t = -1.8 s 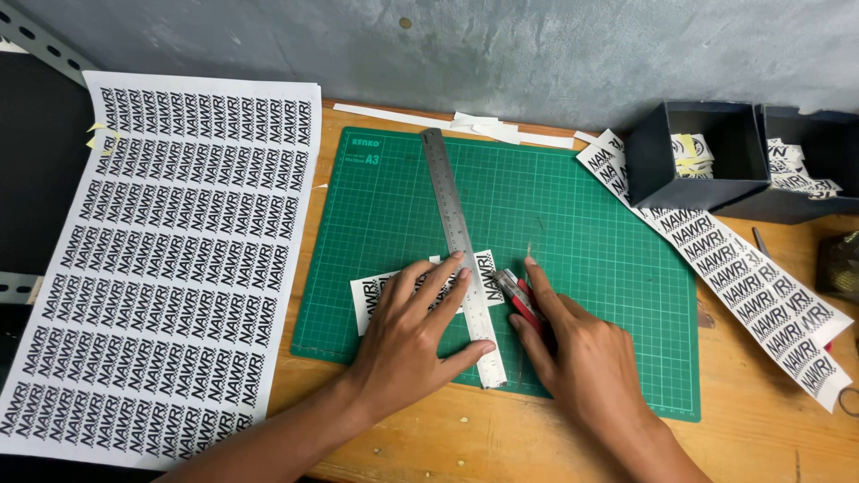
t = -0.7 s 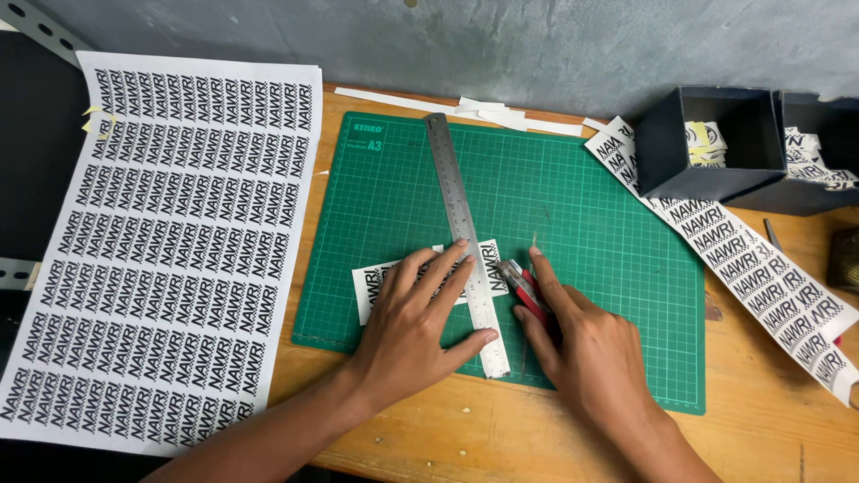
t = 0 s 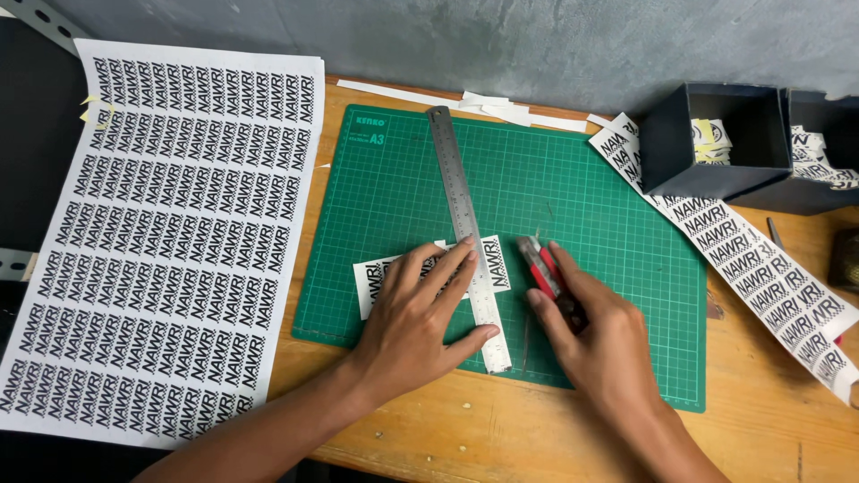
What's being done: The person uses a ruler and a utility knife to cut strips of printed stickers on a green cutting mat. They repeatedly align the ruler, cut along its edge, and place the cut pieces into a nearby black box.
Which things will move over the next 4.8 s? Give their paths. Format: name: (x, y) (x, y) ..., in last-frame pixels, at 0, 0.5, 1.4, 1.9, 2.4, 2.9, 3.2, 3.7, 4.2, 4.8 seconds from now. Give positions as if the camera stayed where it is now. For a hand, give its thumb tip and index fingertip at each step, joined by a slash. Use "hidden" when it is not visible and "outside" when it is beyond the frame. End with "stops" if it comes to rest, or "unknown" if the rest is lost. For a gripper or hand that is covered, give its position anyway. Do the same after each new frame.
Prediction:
red utility knife: (546, 275) (563, 257) (504, 277) (495, 281) (507, 324) (574, 343) (567, 320) (649, 255) (850, 203) (639, 268)
single NAWRI sticker: hidden hidden hidden (500, 262) (500, 262) (536, 279) (535, 277) (614, 190) (825, 138) hidden
left hand: (497, 326)/(477, 258) (497, 327)/(478, 266) (491, 334)/(472, 270) (494, 338)/(469, 276) (496, 332)/(475, 274) (497, 328)/(519, 278) (500, 329)/(519, 276) (559, 317)/(612, 215) (787, 252)/outside (509, 280)/(537, 240)
right hand: (536, 299)/(551, 244) (546, 279)/(561, 232) (498, 297)/(495, 244) (508, 306)/(491, 247) (521, 361)/(511, 294) (574, 368)/(576, 297) (575, 338)/(547, 275) (655, 271)/(636, 201) (850, 225)/outside (636, 297)/(651, 216)

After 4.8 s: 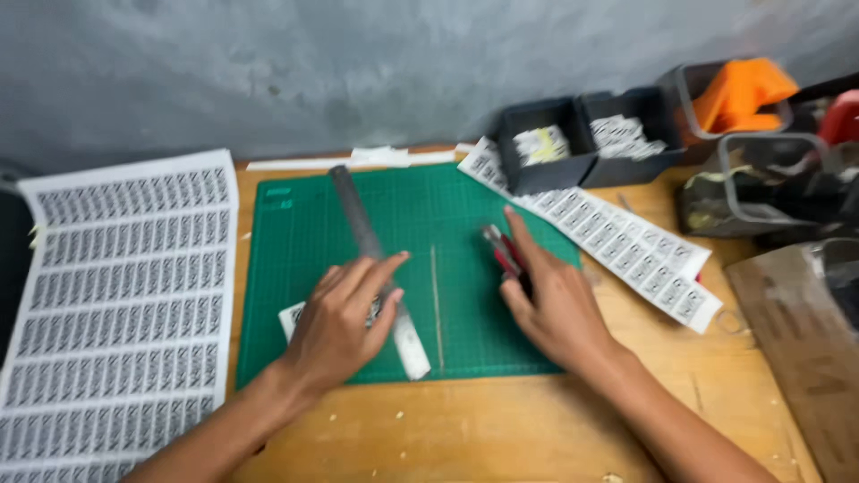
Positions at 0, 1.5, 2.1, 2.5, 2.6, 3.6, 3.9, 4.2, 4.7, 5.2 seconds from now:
red utility knife: (509, 259) (451, 269) (436, 283) (434, 284) (432, 284) (434, 283) (435, 283) (448, 273) stops
short NAWRI sticker strip: (336, 313) (364, 297) stops
left hand: (397, 294)/(410, 256) (397, 327)/(385, 276) (409, 330)/(382, 272) stops
right hand: (511, 284)/(508, 214) (454, 294)/(444, 239) (436, 305)/(430, 252) (434, 305)/(427, 252) (434, 305)/(427, 252) (435, 305)/(428, 252) (436, 305)/(429, 252) (447, 293)/(443, 245) stops

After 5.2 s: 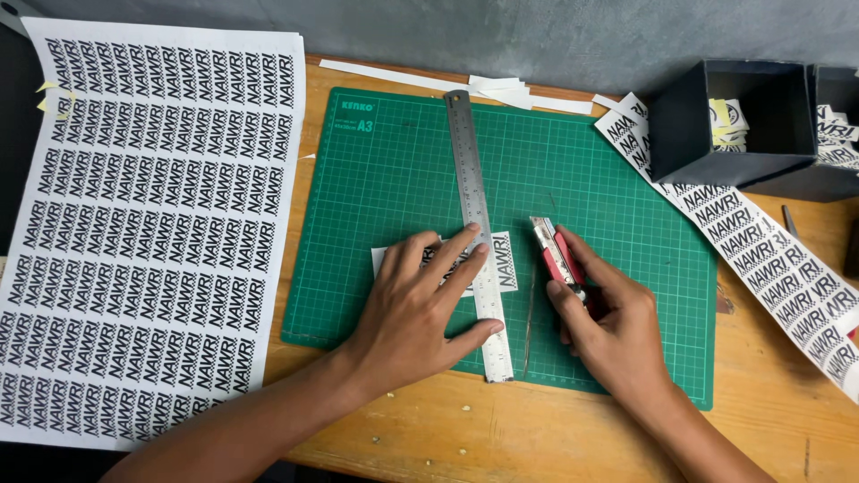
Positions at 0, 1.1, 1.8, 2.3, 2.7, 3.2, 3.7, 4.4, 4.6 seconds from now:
red utility knife: (560, 260) (515, 268) (511, 307) (542, 349) (531, 312) (555, 285) (701, 246) outside (854, 214)
single NAWRI sticker: hidden hidden (502, 259) (502, 259) (504, 260) (531, 238) (716, 145) outside outside
left hand: (502, 324)/(484, 250) (489, 326)/(478, 263) (495, 324)/(480, 265) (498, 325)/(487, 257) (497, 322)/(504, 259) (491, 320)/(501, 242) (613, 301)/(676, 184) (781, 225)/outside (733, 225)/(850, 127)
right hand: (553, 285)/(554, 229) (513, 294)/(511, 235) (530, 357)/(516, 283) (540, 381)/(539, 312) (530, 343)/(505, 280) (548, 327)/(526, 272) (690, 267)/(695, 183) outside (855, 240)/outside

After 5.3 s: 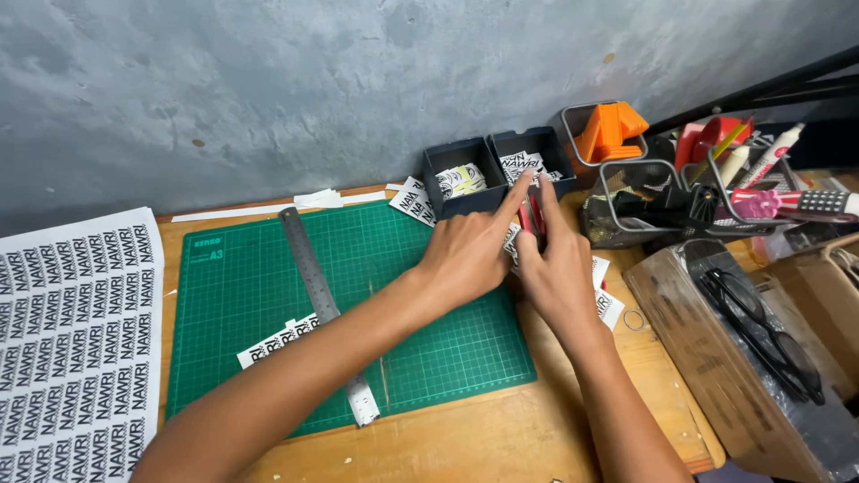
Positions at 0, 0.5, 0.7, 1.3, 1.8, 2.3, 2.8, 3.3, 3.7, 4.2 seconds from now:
steel ruler: (325, 310) (325, 310) (324, 315) (317, 331) stops
red utility knife: (532, 219) (380, 343) (377, 335) (378, 321) (375, 324) stops
short NAWRI sticker strip: (283, 345) (303, 349) (303, 350) (297, 352) stops
left hand: (496, 252)/(526, 174) (320, 361)/(301, 313) (334, 374)/(311, 319) (334, 381)/(301, 341) (339, 382)/(302, 336) stops
right hand: (529, 240)/(541, 179) (386, 368)/(375, 309) (379, 358)/(370, 308) (376, 344)/(372, 298) (375, 349)/(369, 302) stops

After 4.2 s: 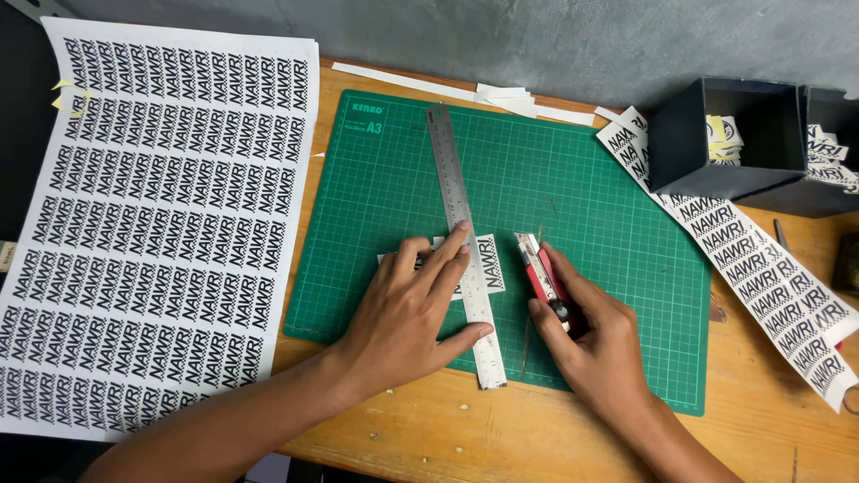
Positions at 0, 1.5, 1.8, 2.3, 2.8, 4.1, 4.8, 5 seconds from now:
red utility knife: (542, 276) (542, 277) (542, 276) (541, 277) (526, 280) (500, 325) (525, 267) (473, 243)
left hand: (492, 328)/(467, 254) (496, 329)/(465, 253) (496, 329)/(465, 253) (495, 328)/(466, 253) (489, 331)/(468, 258) (487, 325)/(467, 265) (466, 276)/(451, 221) (423, 223)/(402, 172)
right hand: (536, 305)/(545, 247) (536, 305)/(544, 247) (536, 305)/(544, 247) (536, 306)/(544, 248) (521, 306)/(522, 248) (511, 360)/(508, 298) (524, 298)/(521, 244) (476, 271)/(467, 218)

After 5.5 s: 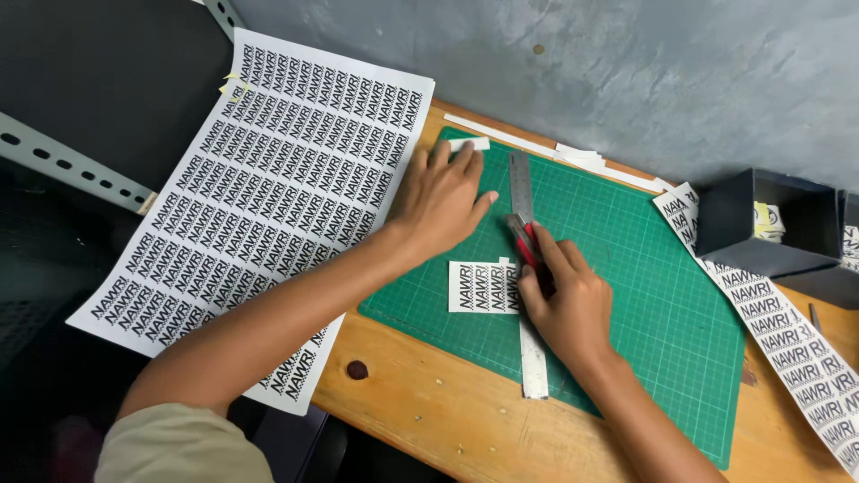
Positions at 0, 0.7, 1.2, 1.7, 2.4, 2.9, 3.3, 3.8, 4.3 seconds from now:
red utility knife: (529, 250) (530, 252) (679, 259) outside (767, 310) (620, 313) (601, 301) stops
short NAWRI sticker strip: (487, 287) (487, 287) (487, 287) (487, 287) (487, 287) (509, 294) stops
single NAWRI sticker: (468, 144) (483, 218) (634, 247) outside hidden hidden hidden hidden hidden
left hand: (495, 197)/(479, 154) (478, 227)/(495, 196) (641, 257)/(628, 270) outside (679, 316)/(722, 290) (543, 380)/(526, 295) (547, 352)/(542, 285) (542, 352)/(541, 290) (535, 344)/(535, 277)
right hand: (528, 273)/(532, 228) (529, 273)/(534, 229) (643, 263)/(648, 255) outside (721, 310)/(760, 294) (601, 329)/(611, 301) (579, 315)/(596, 289) (579, 319)/(596, 293) (577, 321)/(594, 295)

